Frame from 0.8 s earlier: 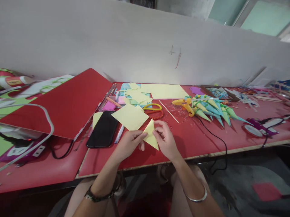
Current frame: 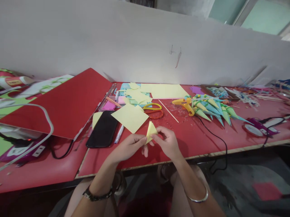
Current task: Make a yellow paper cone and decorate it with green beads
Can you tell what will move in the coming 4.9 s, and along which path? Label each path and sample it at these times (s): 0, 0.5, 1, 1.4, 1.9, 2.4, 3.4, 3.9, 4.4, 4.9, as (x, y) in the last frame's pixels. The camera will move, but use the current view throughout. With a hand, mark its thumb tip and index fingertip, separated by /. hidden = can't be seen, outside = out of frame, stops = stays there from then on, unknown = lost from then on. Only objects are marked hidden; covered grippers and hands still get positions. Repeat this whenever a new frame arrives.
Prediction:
small folded yellow paper triangle: (151, 131) (152, 129) (155, 136) (154, 143) (154, 131) (154, 127) (159, 118) stops
yellow paper sheet: (130, 118) (130, 118) (130, 118) (130, 118) (130, 118) (130, 118) (130, 115) (131, 114) (132, 113) (141, 110)
left hand: (151, 138)/(151, 151) (154, 135)/(153, 145) (153, 141)/(150, 152) (154, 147)/(148, 158) (152, 136)/(150, 147) (153, 136)/(151, 149) (131, 129)/(131, 124) (130, 127)/(128, 120) (131, 126)/(132, 119) (128, 122)/(127, 111)
right hand: (151, 134)/(153, 139) (152, 132)/(153, 125) (151, 138)/(152, 140) (151, 134)/(155, 144) (151, 135)/(150, 139) (155, 130)/(158, 141) (165, 125)/(162, 121) (159, 129)/(155, 129) (158, 132)/(153, 132) (158, 131)/(157, 117)

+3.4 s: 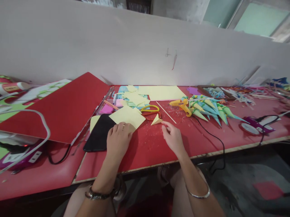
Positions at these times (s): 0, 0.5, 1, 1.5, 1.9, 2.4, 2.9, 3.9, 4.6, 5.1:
yellow paper sheet: (128, 118) (128, 117) (130, 116) (138, 113) (143, 133) (145, 149) (147, 142) (143, 143) stops
left hand: (129, 132)/(129, 126) (128, 129)/(126, 122) (129, 129)/(130, 122) (126, 125)/(125, 114) (127, 134)/(132, 131) (135, 150)/(140, 142) (141, 158)/(144, 140) (145, 151)/(143, 133) (144, 154)/(143, 135) (144, 158)/(143, 137)
right hand: (163, 126)/(160, 123) (157, 131)/(153, 132) (156, 134)/(151, 134) (156, 133)/(154, 119) (156, 136)/(147, 137) (161, 150)/(152, 156) (162, 147)/(159, 150) (145, 136)/(147, 139) stops

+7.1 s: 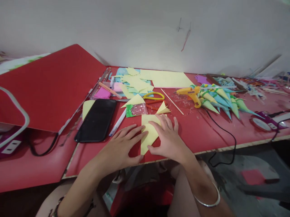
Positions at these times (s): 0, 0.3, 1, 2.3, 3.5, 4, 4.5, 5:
yellow paper sheet: (149, 133) (150, 131) (149, 130) (145, 143) (147, 135) (148, 136) (150, 133) (146, 137)
left hand: (142, 155)/(147, 133) (140, 155)/(147, 133) (139, 153)/(147, 131) (134, 141)/(142, 141) (139, 149)/(138, 152) (136, 147)/(127, 155) (124, 154)/(149, 147) (111, 168)/(133, 155)
right hand: (149, 146)/(149, 123) (161, 132)/(161, 117) (161, 131)/(161, 127) (160, 138)/(155, 139) (151, 146)/(152, 148) (150, 140)/(157, 143) (150, 139)/(156, 140) (151, 138)/(152, 132)

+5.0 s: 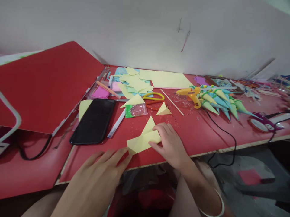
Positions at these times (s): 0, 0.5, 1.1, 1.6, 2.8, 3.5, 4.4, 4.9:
yellow paper sheet: (146, 138) (144, 138) (147, 137) (145, 138) (155, 160) (153, 150) (152, 148) (155, 151)
left hand: (109, 171)/(132, 157) (111, 171)/(131, 157) (111, 169)/(129, 157) (120, 153)/(122, 163) (146, 131)/(148, 131) (140, 130)/(141, 128) (148, 124)/(145, 135) (152, 126)/(144, 139)
right hand: (152, 140)/(152, 134) (143, 148)/(148, 127) (164, 139)/(167, 121) (156, 140)/(147, 127) (155, 132)/(152, 140) (151, 148)/(152, 138) (160, 132)/(159, 123) (161, 128)/(166, 140)

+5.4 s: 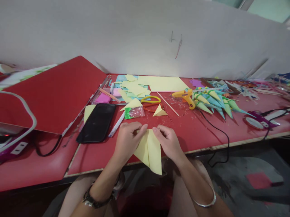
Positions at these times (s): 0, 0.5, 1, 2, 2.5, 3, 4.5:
yellow paper sheet: (148, 148) (143, 147) (146, 141) (144, 122) (139, 118) hidden (144, 128)
yellow paper strip: hidden hidden hidden (164, 121) (159, 124) (179, 117) hidden
left hand: (146, 125)/(138, 138) (141, 123)/(136, 135) (138, 123)/(127, 134) (129, 116)/(122, 109) (147, 124)/(147, 139) unknown
right hand: (153, 128)/(161, 139) (150, 133)/(153, 140) (157, 126)/(164, 136) (163, 123)/(165, 132) (160, 123)/(161, 133) (183, 115)/(179, 122) (143, 111)/(140, 112)

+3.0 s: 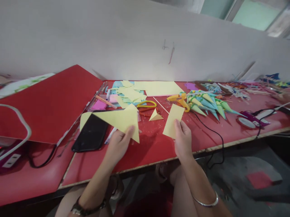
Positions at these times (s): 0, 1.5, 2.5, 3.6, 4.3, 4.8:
yellow paper sheet: hidden (141, 134) (143, 135) (130, 125) (130, 130) (130, 133)
right hand: (177, 119)/(174, 126) (139, 117)/(136, 118) (152, 125)/(149, 125) (146, 123)/(143, 124) (137, 141)/(138, 126) (136, 146)/(136, 127)

